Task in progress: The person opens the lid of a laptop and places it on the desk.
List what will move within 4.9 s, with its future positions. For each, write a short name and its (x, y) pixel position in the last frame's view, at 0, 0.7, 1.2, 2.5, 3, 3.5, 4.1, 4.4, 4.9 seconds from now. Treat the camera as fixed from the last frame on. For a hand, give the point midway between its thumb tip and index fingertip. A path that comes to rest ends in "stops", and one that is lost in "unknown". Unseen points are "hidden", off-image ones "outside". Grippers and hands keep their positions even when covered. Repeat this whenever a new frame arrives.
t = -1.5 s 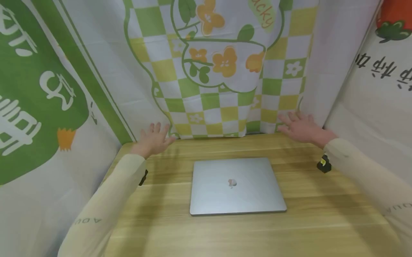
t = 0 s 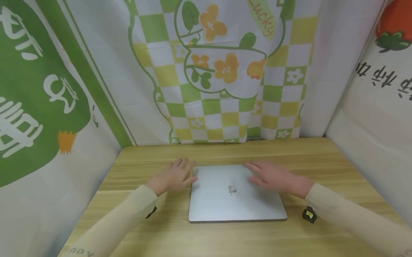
left hand: (191, 168) (190, 183) (188, 192) unknown
right hand: (239, 170) (226, 193) (224, 205) (223, 211) (225, 211) (226, 211) (226, 209) (225, 206) (225, 205)

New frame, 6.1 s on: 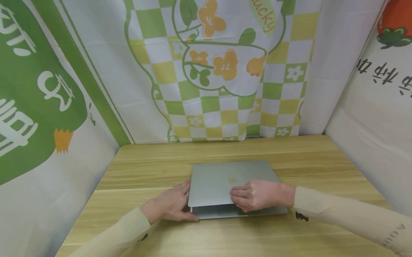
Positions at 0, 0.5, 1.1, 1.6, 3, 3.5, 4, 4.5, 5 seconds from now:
right hand: (228, 200) (229, 200) (228, 198) (227, 195) (229, 181) (229, 178) (228, 164) (230, 158) (235, 151)

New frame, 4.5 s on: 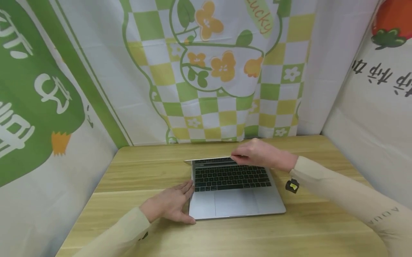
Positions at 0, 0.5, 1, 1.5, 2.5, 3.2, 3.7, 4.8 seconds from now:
silver laptop: (233, 185) (233, 182) (233, 179) (232, 177) (232, 173) (232, 171) stops
right hand: (228, 158) (234, 152) (239, 145) (245, 140) (245, 129) (251, 126) (252, 121) (249, 118)

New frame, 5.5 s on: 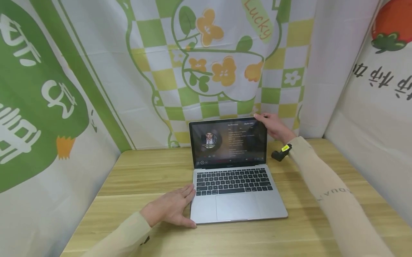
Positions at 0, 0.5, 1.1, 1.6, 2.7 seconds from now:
right hand: (249, 118) (249, 117) (249, 118) (249, 119) (261, 122)

